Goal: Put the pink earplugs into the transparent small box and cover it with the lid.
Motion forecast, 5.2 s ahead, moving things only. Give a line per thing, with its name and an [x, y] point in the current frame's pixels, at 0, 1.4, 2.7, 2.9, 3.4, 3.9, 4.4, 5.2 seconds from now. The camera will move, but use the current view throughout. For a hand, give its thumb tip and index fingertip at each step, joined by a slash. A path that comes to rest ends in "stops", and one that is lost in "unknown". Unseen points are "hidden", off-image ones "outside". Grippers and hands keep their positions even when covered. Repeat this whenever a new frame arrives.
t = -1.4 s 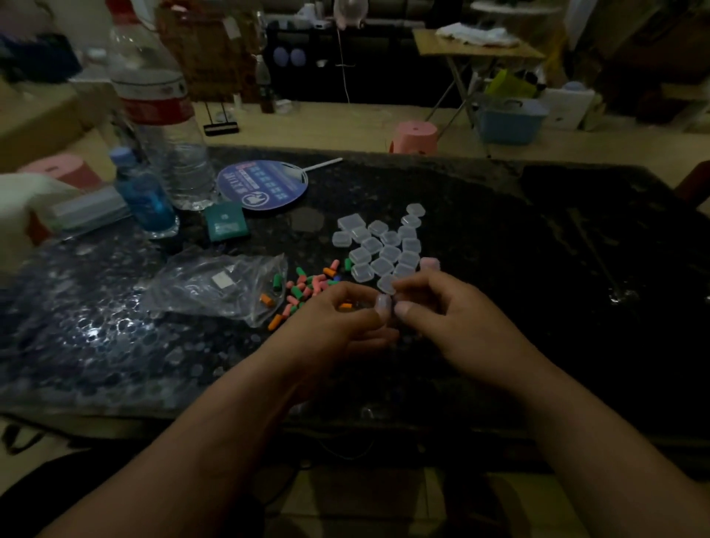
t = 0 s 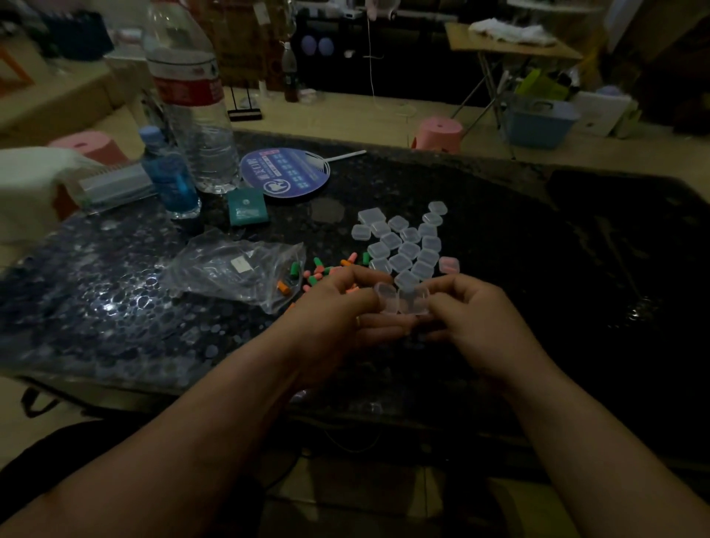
small transparent box: [401, 301] [255, 297] [304, 315] [303, 316] [293, 308] [299, 312] [308, 313] [308, 314]
orange earplug: hidden [352, 299] [300, 314] [299, 317] [289, 311] [295, 315] [304, 317] [303, 316]
orange earplug: hidden hidden hidden hidden [359, 294] [359, 292] [319, 297] [305, 324]
left hand: [384, 305]/[392, 285] [239, 260]/[273, 273] [294, 287]/[325, 292] [297, 289]/[323, 293] [281, 280]/[311, 294] [286, 286]/[315, 296] [298, 287]/[327, 293] [307, 283]/[332, 288]
right hand: [424, 299]/[414, 296] [374, 257]/[370, 272] [314, 310]/[313, 312] [311, 313]/[300, 308] [386, 276]/[383, 274] [367, 291]/[366, 290] [327, 301]/[327, 297] [313, 323]/[311, 321]

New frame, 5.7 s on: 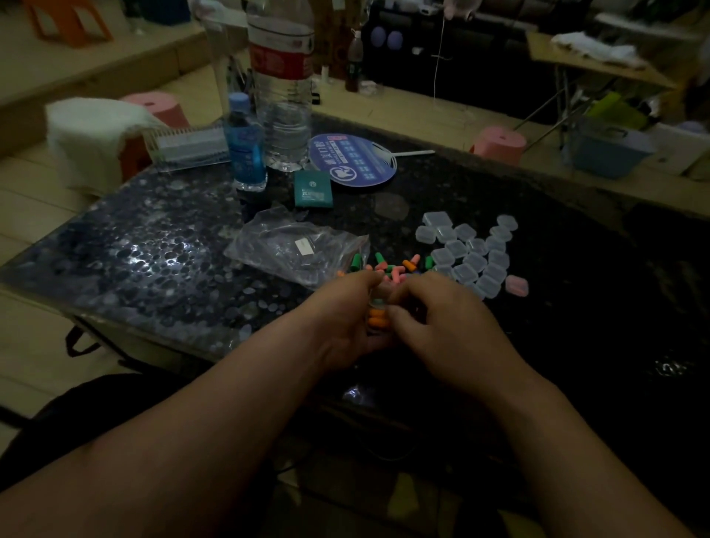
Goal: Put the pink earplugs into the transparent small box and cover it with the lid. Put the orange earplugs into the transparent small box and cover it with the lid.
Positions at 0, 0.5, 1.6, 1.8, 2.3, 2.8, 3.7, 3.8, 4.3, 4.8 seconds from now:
small transparent box: [378, 312] [380, 307] [424, 307] [462, 300] [553, 297] [539, 292] stops
small transparent box: [507, 223] [507, 223] [507, 223] [507, 223] [507, 223] [507, 223] hidden hidden hidden [495, 260]
orange earplug: [377, 313] [378, 309] [447, 300] [461, 298] [551, 295] [538, 290] stops
orange earplug: [378, 322] [378, 315] [448, 304] [461, 302] [551, 299] [538, 295] stops
left hand: [382, 280]/[402, 288] [380, 284]/[399, 292] [423, 311]/[431, 279] [465, 293]/[457, 274] [463, 277]/[462, 269] [461, 279]/[461, 272] [437, 227]/[455, 245] [439, 230]/[455, 244] [444, 244]/[447, 246] [466, 268]/[485, 284]
right hand: [388, 309]/[393, 308] [386, 324]/[389, 291] [408, 310]/[420, 295] [454, 298]/[464, 294] [541, 303]/[561, 302] [534, 299]/[546, 293] [491, 210]/[498, 236] [502, 217]/[503, 230] [506, 225]/[498, 213] [508, 256]/[504, 244]

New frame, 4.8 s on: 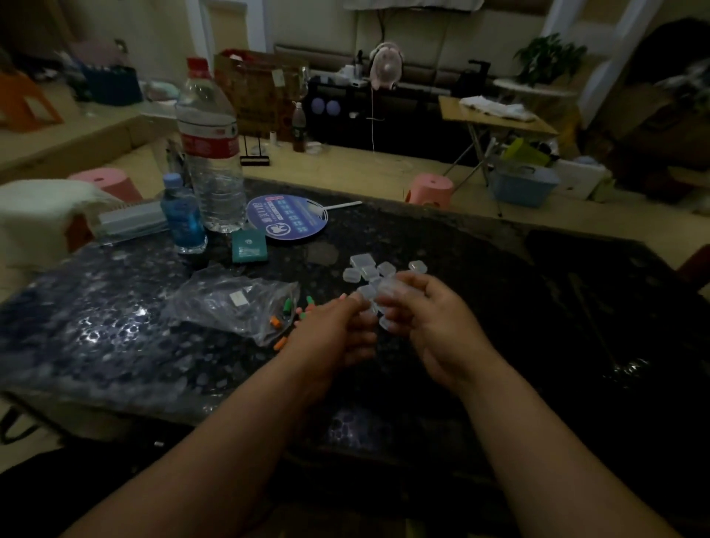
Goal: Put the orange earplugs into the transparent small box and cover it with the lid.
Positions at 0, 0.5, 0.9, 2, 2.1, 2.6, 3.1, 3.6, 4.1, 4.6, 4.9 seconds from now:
small transparent box: [388, 291] [357, 338] [362, 348] [351, 365] [351, 366] [349, 371] [344, 379] [280, 344] [279, 342] [301, 367] [308, 366]
pink earplug: [344, 341] [344, 341] [344, 341] [344, 341] [344, 341] [344, 341] [344, 341] [344, 341] [343, 340] [354, 328] [298, 364]
left hand: [362, 300]/[382, 312] [361, 334]/[370, 340] [367, 366]/[364, 335] [351, 372]/[353, 356] [350, 375]/[353, 358] [346, 384]/[351, 365] [335, 395]/[341, 380] [264, 317]/[297, 341] [262, 318]/[291, 328] [291, 350]/[312, 353] [287, 344]/[322, 351]
right hand: [393, 286]/[392, 277] [365, 336]/[352, 346] [363, 332]/[353, 335] [349, 358]/[353, 366] [349, 360]/[353, 366] [343, 366]/[351, 369] [356, 355]/[343, 359] [365, 310]/[357, 314] [345, 345]/[352, 343] [360, 332]/[362, 327] [304, 364]/[307, 363]

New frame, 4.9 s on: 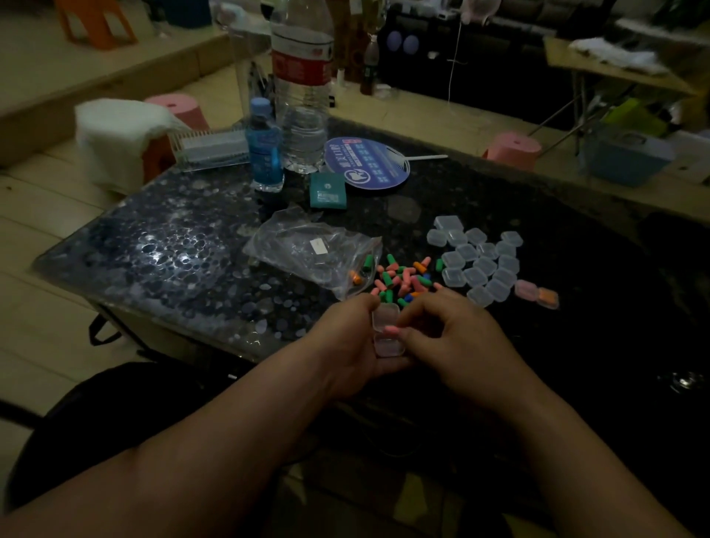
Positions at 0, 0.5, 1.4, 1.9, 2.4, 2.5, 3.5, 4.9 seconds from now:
small transparent box: [387, 331] [385, 332] [387, 322] [404, 327] [406, 325] [405, 325] [408, 326] [573, 315]
pink earplug: [392, 329] [384, 338] [386, 329] [401, 333] [405, 331] [404, 332] [406, 325] [573, 312]
pink earplug: [438, 286] [440, 284] [444, 279] [406, 341] [406, 341] [405, 341] [407, 330] [572, 317]
left hand: [376, 305]/[410, 319] [379, 294]/[408, 317] [376, 288]/[405, 313] [397, 296]/[420, 311] [400, 294]/[429, 310] [399, 289]/[430, 308] [418, 316]/[435, 310] [467, 300]/[472, 306]
right hand: [397, 331]/[401, 330] [417, 305]/[419, 295] [446, 278]/[454, 284] [415, 346]/[413, 342] [420, 327]/[422, 312] [420, 332]/[432, 291] [411, 340]/[413, 322] [577, 308]/[585, 314]

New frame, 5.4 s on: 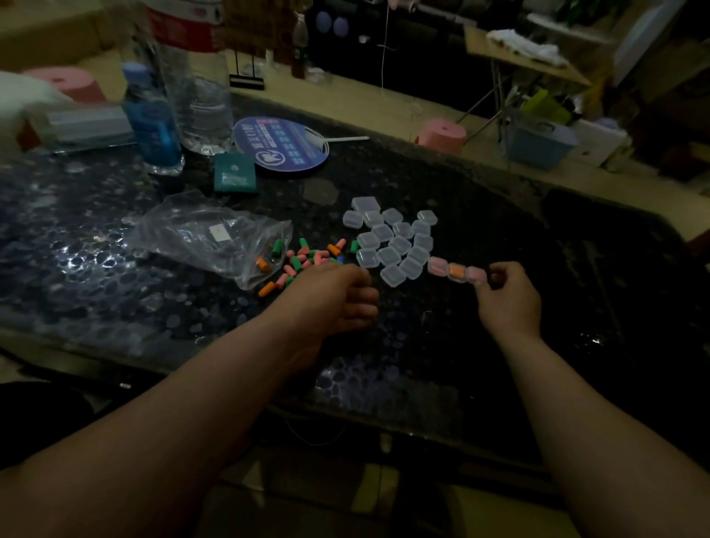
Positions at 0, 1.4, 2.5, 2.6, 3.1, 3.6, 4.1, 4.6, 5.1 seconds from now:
small transparent box: [393, 275] [373, 303] [356, 312] [357, 311] [357, 301] [351, 312] [238, 268] [244, 281] [273, 315]
left hand: [365, 277]/[375, 283] [366, 300]/[367, 288] [350, 321]/[364, 301] [350, 322]/[363, 302] [343, 302]/[352, 284] [356, 324]/[361, 339] [219, 235]/[260, 256] [233, 256]/[257, 262] [271, 291]/[285, 292]
right hand: [480, 276]/[492, 271] [370, 289]/[363, 295] [354, 303]/[359, 309] [354, 304]/[360, 309] [382, 293]/[370, 301] [360, 303]/[348, 306] [359, 267]/[354, 268] [317, 294]/[320, 290] [322, 284]/[324, 287]

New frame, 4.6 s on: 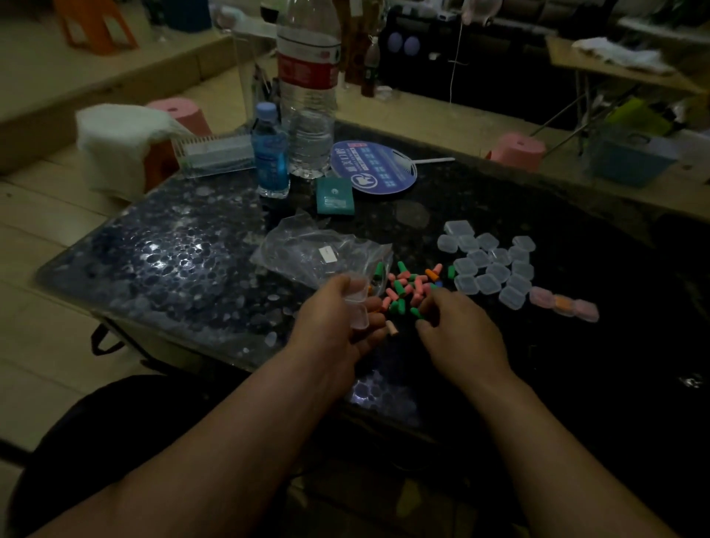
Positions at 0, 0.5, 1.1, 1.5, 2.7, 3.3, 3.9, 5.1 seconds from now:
small transparent box: [356, 304] [381, 339] [389, 329] [394, 333] [373, 317] [413, 326] [422, 332] [434, 331]
green earplug: [416, 313] [414, 311] [422, 303] [391, 343] [371, 326] [414, 335] [420, 340] [440, 328]
green earplug: [401, 306] [401, 306] [401, 306] hidden hidden [473, 309] [422, 350] [437, 334]
left hand: [356, 282]/[374, 288] [389, 317]/[397, 318] [378, 292]/[411, 311] [393, 292]/[428, 308] [360, 287]/[395, 300] [406, 301]/[425, 311] [417, 307]/[434, 314] [433, 334]/[448, 308]
right hand: [420, 320]/[425, 316] [425, 310]/[428, 313] [429, 306]/[427, 303] [400, 339]/[387, 326] [401, 295]/[401, 295] [480, 313]/[483, 314] [433, 353]/[431, 345] [437, 349]/[439, 327]

